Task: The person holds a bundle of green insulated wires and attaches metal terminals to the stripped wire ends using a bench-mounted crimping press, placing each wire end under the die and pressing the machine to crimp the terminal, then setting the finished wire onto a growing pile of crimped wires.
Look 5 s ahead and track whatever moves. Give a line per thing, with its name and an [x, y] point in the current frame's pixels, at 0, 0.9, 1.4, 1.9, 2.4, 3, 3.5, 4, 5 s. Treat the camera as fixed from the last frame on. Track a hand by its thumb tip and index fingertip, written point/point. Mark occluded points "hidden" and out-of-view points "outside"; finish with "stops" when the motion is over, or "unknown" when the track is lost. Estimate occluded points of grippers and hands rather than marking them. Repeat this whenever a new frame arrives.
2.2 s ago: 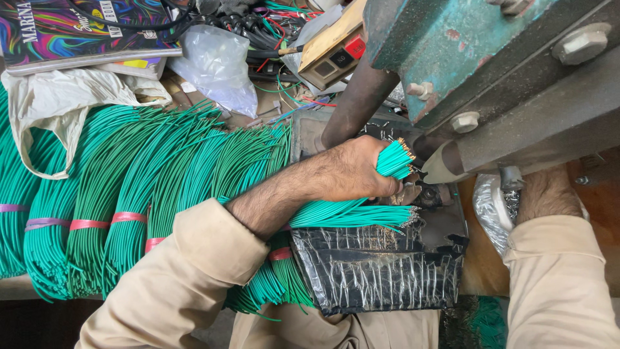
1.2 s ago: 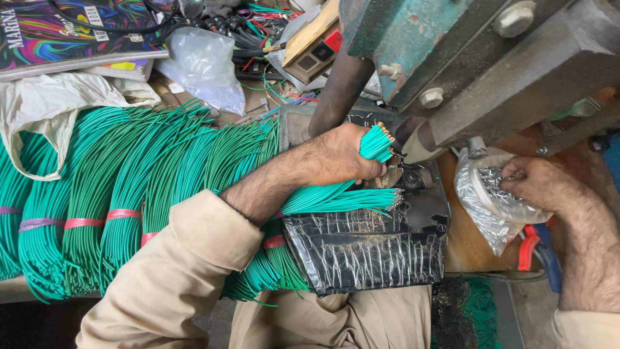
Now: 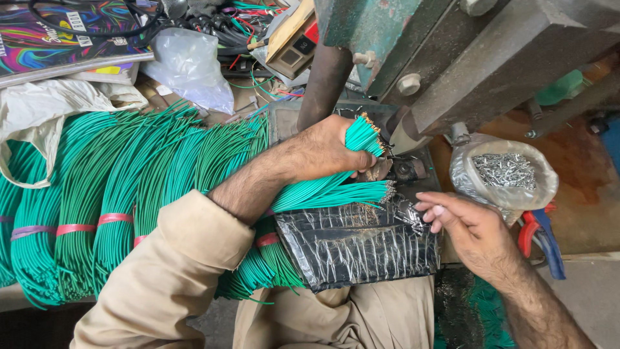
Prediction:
small metal terminal: hidden [391, 158] [387, 160] [391, 170] [393, 176] [393, 176] [393, 176] hidden hidden
right hand: [436, 210]/[420, 195] [403, 160]/[404, 154] [394, 164]/[392, 157] [403, 172]/[401, 162] [414, 194]/[413, 188] [432, 193]/[427, 183] [416, 207]/[420, 201] [410, 169]/[410, 161] [395, 164]/[395, 161]

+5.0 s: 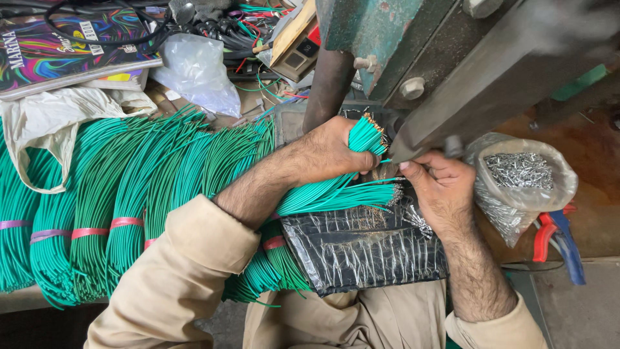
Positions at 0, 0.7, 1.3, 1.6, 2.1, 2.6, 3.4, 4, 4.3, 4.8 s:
small metal terminal: hidden hidden hidden hidden hidden hidden [447, 199] [398, 160] stops
right hand: [404, 164]/[404, 161] [448, 211]/[443, 195] [415, 166]/[413, 160] [405, 162]/[402, 156] [400, 164]/[402, 158] [405, 169]/[404, 159] [455, 203]/[457, 191] [407, 162]/[405, 156] [404, 162]/[402, 155] [410, 171]/[408, 161]

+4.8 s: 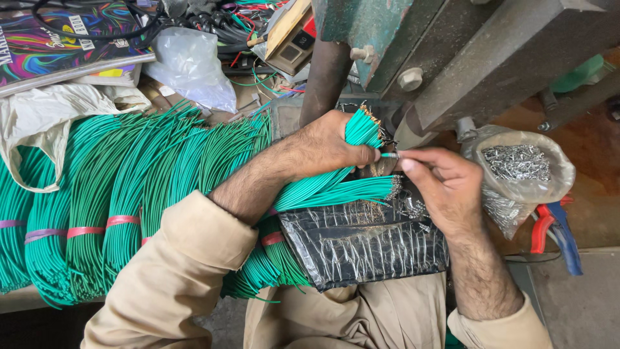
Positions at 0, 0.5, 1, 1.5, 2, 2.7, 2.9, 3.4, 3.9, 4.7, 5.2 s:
small metal terminal: hidden hidden hidden hidden hidden [398, 154] [395, 155] [392, 154] [397, 170] stops
right hand: [408, 165]/[405, 155] [428, 192]/[427, 184] [410, 160]/[407, 154] [403, 159]/[402, 155] [430, 199]/[425, 185] [412, 161]/[411, 153] [403, 159]/[404, 153] [403, 164]/[402, 154] [431, 191]/[429, 182] [403, 159]/[402, 150] [400, 159]/[402, 156]

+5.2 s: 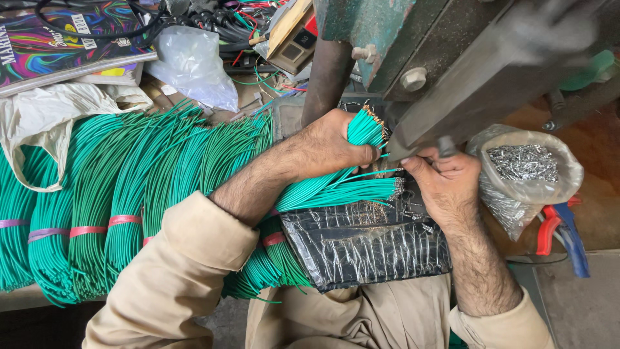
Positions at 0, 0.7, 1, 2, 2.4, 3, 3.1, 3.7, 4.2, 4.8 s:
small metal terminal: hidden hidden [426, 164] [395, 152] [395, 152] [396, 152] [404, 168] hidden hidden hidden
small metal terminal: hidden hidden hidden hidden hidden hidden hidden [428, 183] [399, 152] [395, 153]
right hand: [404, 158]/[405, 155] [427, 191]/[426, 182] [434, 163]/[430, 158] [402, 158]/[401, 150] [402, 156]/[400, 150] [405, 162]/[403, 151] [416, 169]/[415, 157] [433, 189]/[431, 179] [408, 158]/[407, 150] [405, 161]/[404, 152]

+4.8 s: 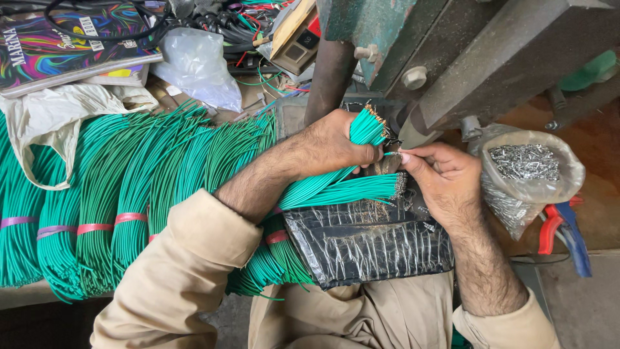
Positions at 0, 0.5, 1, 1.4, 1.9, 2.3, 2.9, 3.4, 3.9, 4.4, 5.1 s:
small metal terminal: hidden hidden [425, 197] [427, 154] [399, 154] [397, 153] hidden hidden hidden hidden hidden
right hand: [407, 161]/[406, 152] [433, 209]/[431, 201] [437, 201]/[436, 190] [440, 164]/[434, 156] [407, 158]/[407, 151] [405, 158]/[405, 153] [472, 208]/[469, 195] [473, 217]/[470, 209] [414, 155]/[413, 150] [411, 157]/[410, 151] [406, 160]/[406, 153]

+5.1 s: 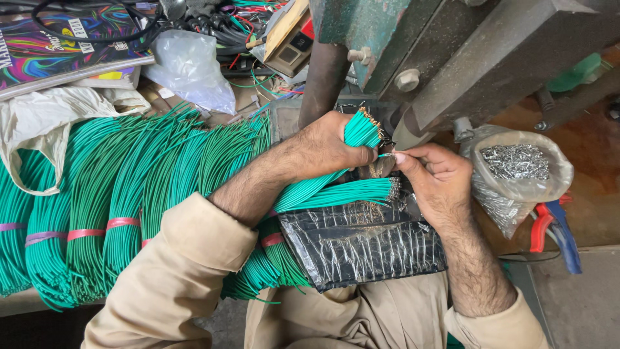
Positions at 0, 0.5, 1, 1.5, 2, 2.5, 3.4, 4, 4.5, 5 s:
small metal terminal: [392, 153] [398, 172] hidden hidden hidden hidden hidden hidden hidden hidden
small metal terminal: hidden hidden hidden hidden hidden hidden hidden [424, 210] [414, 160] hidden
right hand: [400, 161]/[400, 154] [425, 192]/[422, 184] [405, 159]/[406, 154] [401, 159]/[402, 153] [416, 209]/[410, 199] [418, 212]/[412, 205] [402, 160]/[402, 155] [433, 213]/[431, 203] [423, 165]/[420, 158] [401, 161]/[402, 156]

